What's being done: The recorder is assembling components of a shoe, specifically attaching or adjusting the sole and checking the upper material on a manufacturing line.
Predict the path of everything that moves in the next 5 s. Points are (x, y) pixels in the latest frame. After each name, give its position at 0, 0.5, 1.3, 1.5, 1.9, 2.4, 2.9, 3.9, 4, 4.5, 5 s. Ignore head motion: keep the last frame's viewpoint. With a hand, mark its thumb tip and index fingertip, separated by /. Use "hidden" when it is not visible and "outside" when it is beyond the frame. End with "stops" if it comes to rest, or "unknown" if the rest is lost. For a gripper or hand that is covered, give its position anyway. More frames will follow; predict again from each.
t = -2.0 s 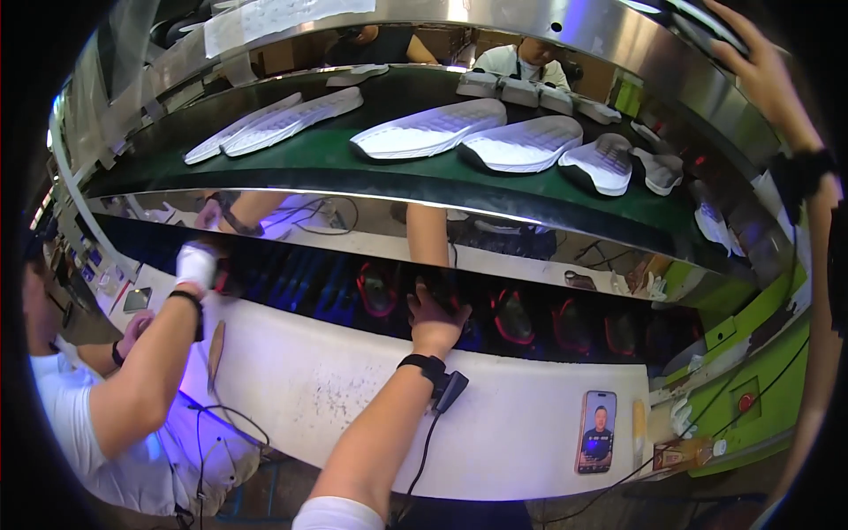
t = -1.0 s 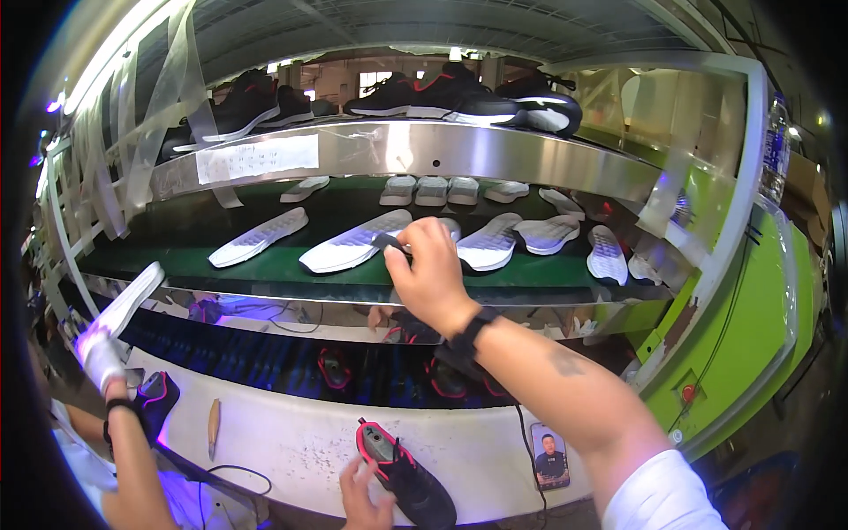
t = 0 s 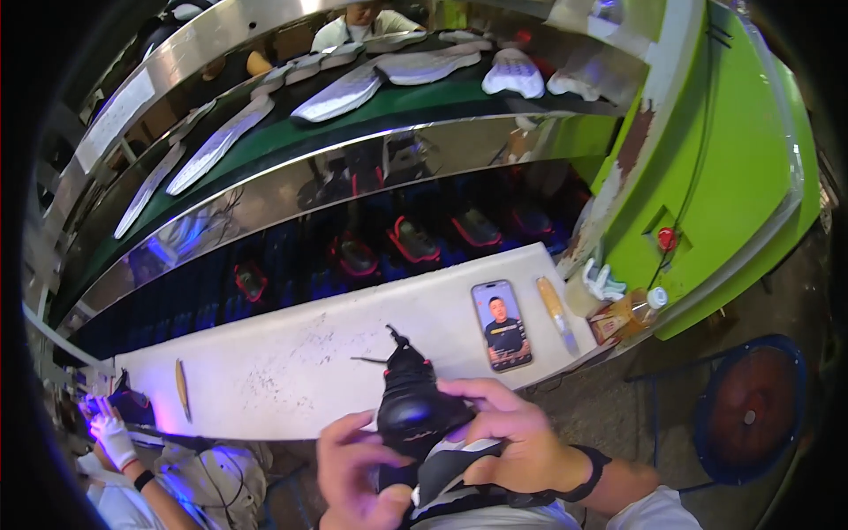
black shoe upper with red trim: (413, 400) (420, 433) (435, 405) (463, 394) (475, 374) (474, 375) (369, 445) (371, 440) (373, 439) (348, 424) (382, 351)
white sole with black toe tip: (448, 474) (446, 505) (493, 472) (512, 447) (524, 415) (524, 408) (396, 492) (399, 471) (406, 460) (347, 453) (467, 357)
left hand: (429, 478)/(383, 448) (443, 517)/(407, 498) (485, 474)/(453, 471) (486, 454)/(458, 442) (488, 429)/(466, 415) (496, 415)/(480, 410) outside/(339, 487) (396, 503)/(352, 460) (395, 503)/(348, 461) (331, 485)/(293, 417) (374, 432)/(318, 330)
right hand: (462, 480)/(454, 447) (461, 513)/(478, 477) (503, 431)/(473, 415) (539, 379)/(502, 391) (550, 362)/(537, 352) (530, 393)/(544, 342) (399, 518)/(391, 460) (412, 480)/(414, 446) (410, 482)/(413, 462) (357, 471)/(361, 444) (464, 314)/(426, 260)

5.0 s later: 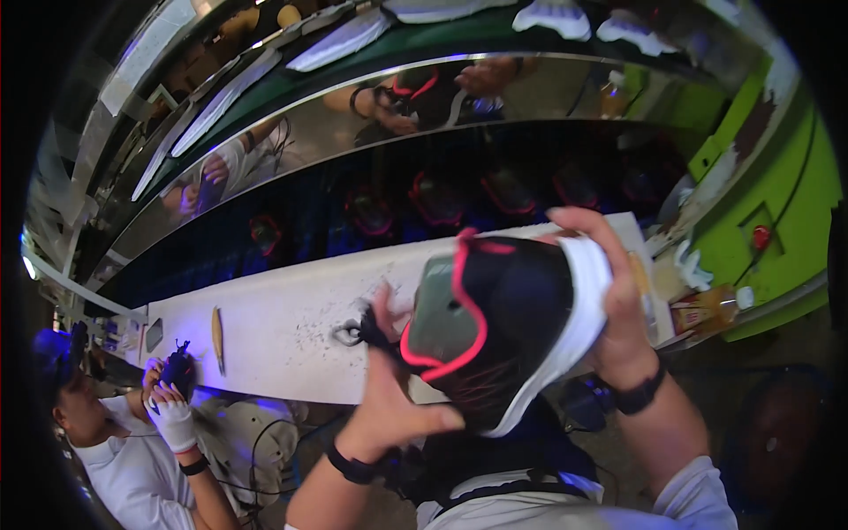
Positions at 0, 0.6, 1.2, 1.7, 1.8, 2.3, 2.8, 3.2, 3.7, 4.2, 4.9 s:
black shoe upper with red trim: (490, 325) (439, 323) (469, 337) (527, 397) (524, 400) (542, 391) (515, 411) (425, 382) (398, 354) hidden hidden
white sole with black toe tip: (567, 334) (485, 324) (504, 322) (573, 378) (563, 384) (587, 375) (575, 415) (436, 431) (414, 401) hidden hidden
black shoe upper with red trim: (437, 199) (437, 199) (437, 199) (437, 199) (437, 199) (437, 199) (437, 199) (437, 199) (437, 199) (381, 206) (383, 236)
white sole with black toe tip: (338, 42) (338, 42) (338, 42) (338, 42) (338, 42) (338, 42) (338, 42) (338, 42) (338, 42) (338, 42) (242, 64)
left hand: (465, 424)/(393, 286) (449, 371)/(409, 280) (489, 385)/(436, 303) (529, 445)/(491, 365) (534, 441)/(487, 371) (571, 435)/(521, 385) (521, 456)/(531, 431) (404, 458)/(388, 393) (363, 364)/(341, 339) (403, 207)/(361, 199) (355, 244)/(340, 202)
right hand: (627, 295)/(551, 214) (456, 273)/(454, 225) (547, 282)/(471, 248) (656, 395)/(530, 294) (579, 405)/(528, 333) (611, 395)/(555, 331) (629, 481)/(557, 428) (475, 432)/(472, 335) (467, 407)/(453, 338) unknown

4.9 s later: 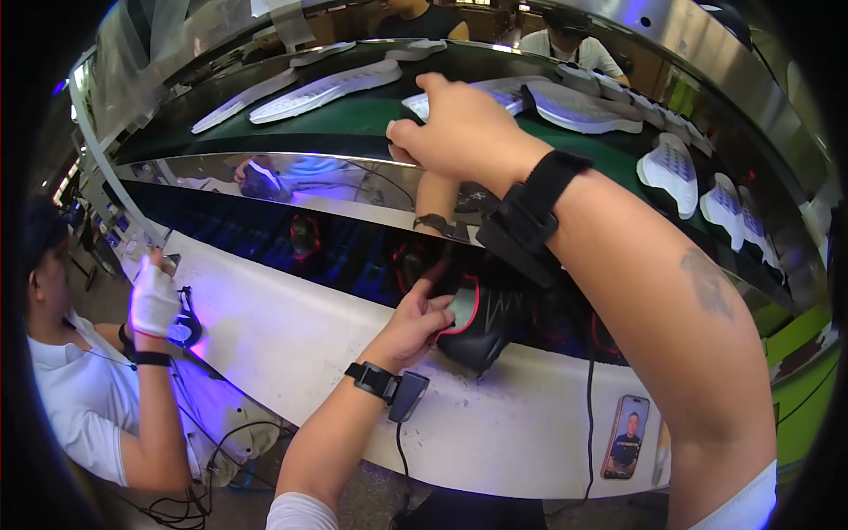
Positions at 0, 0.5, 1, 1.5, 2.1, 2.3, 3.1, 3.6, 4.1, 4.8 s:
black shoe upper with red trim: (477, 322) (469, 456) (491, 442) (633, 523) outside outside (584, 522) (595, 499) (591, 481) outside
white sole with black toe tip: (474, 97) (491, 169) (599, 517) outside outside outside outside outside (599, 516) outside
left hand: (448, 318)/(441, 264) (427, 391)/(428, 367) (501, 483)/(512, 455) outside/(529, 498) outside outside outside outside (585, 514)/(586, 513) outside
right hand: (402, 132)/(431, 101) (626, 291)/(615, 241) outside/(625, 529) outside outside outside outside (678, 515)/(635, 515) (624, 515)/(659, 480) outside

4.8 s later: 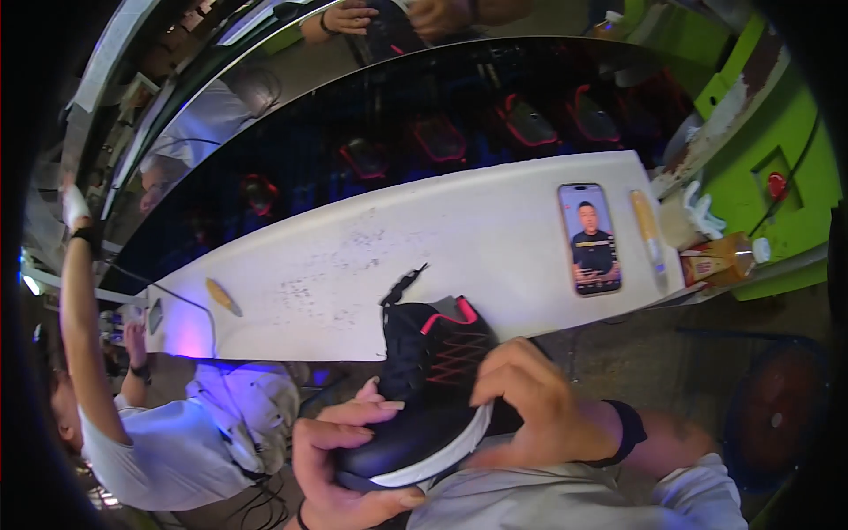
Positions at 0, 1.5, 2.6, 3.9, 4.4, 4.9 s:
black shoe upper with red trim: (424, 391) (403, 363) (377, 268) (478, 330) (497, 347) (505, 350)
white sole with black toe tip: (448, 454) (414, 428) (430, 247) (531, 299) (549, 325) (565, 332)
left hand: (437, 507)/(363, 434) (386, 467)/(336, 411) (395, 316)/(357, 223) (487, 387)/(432, 289) (520, 396)/(437, 318) (565, 415)/(496, 350)
right hand: (466, 466)/(475, 405) (434, 414)/(444, 379) (413, 204)/(407, 138) (680, 272)/(470, 185) (555, 337)/(511, 275) (599, 369)/(541, 246)

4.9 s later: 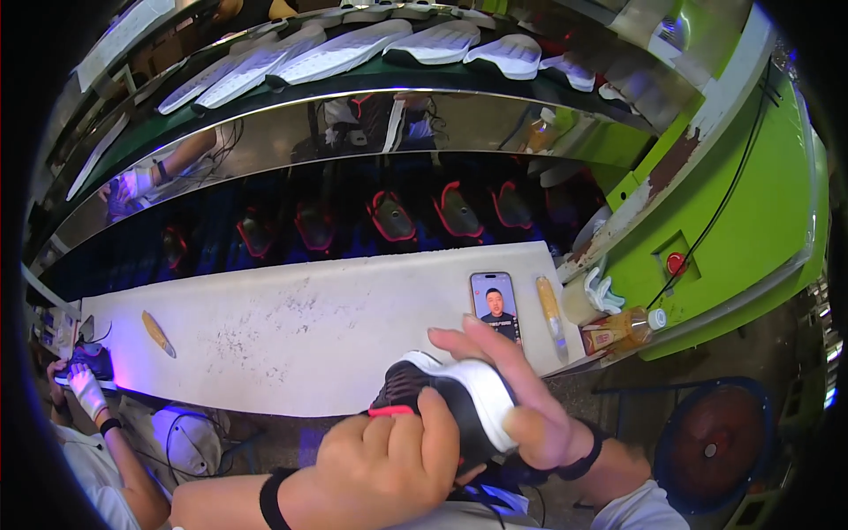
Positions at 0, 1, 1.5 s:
black shoe upper with red trim: (431, 404) (336, 406) (308, 371)
white sole with black toe tip: (477, 391) (350, 455) (318, 414)
left hand: (482, 455)/(424, 404) (321, 474)/(292, 402) (286, 363)/(259, 353)
right hand: (503, 415)/(459, 329) (391, 461)/(380, 369) (358, 426)/(340, 351)

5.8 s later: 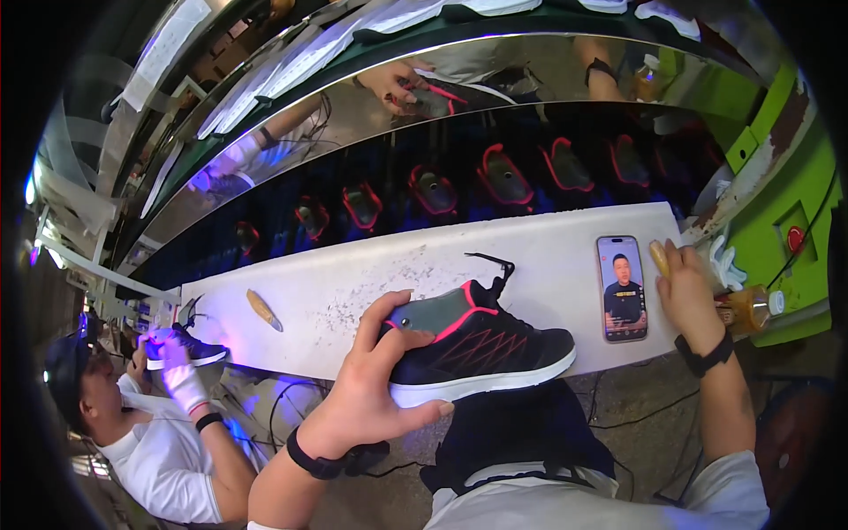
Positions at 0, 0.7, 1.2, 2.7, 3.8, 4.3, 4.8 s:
black shoe upper with red trim: (474, 342) (499, 332) (490, 349) (479, 362) (464, 356) hidden hidden
white sole with black toe tip: (484, 383) (507, 383) (500, 405) (499, 397) (468, 417) hidden hidden
wooden-handled scraper knife: (662, 265) (670, 279) (568, 284) (665, 270) (682, 287) stops
left hand: (439, 406)/(427, 339) (469, 422)/(468, 317) (490, 418)/(502, 273) (459, 448)/(407, 373) (474, 419)/(449, 363) (359, 449)/(362, 449) (186, 380)/(186, 371)
right hand: (666, 279)/(669, 245) (679, 298)/(682, 262) (621, 220)/(571, 214) (670, 288)/(673, 251) (481, 411)/(494, 309) (726, 31)/outside unknown

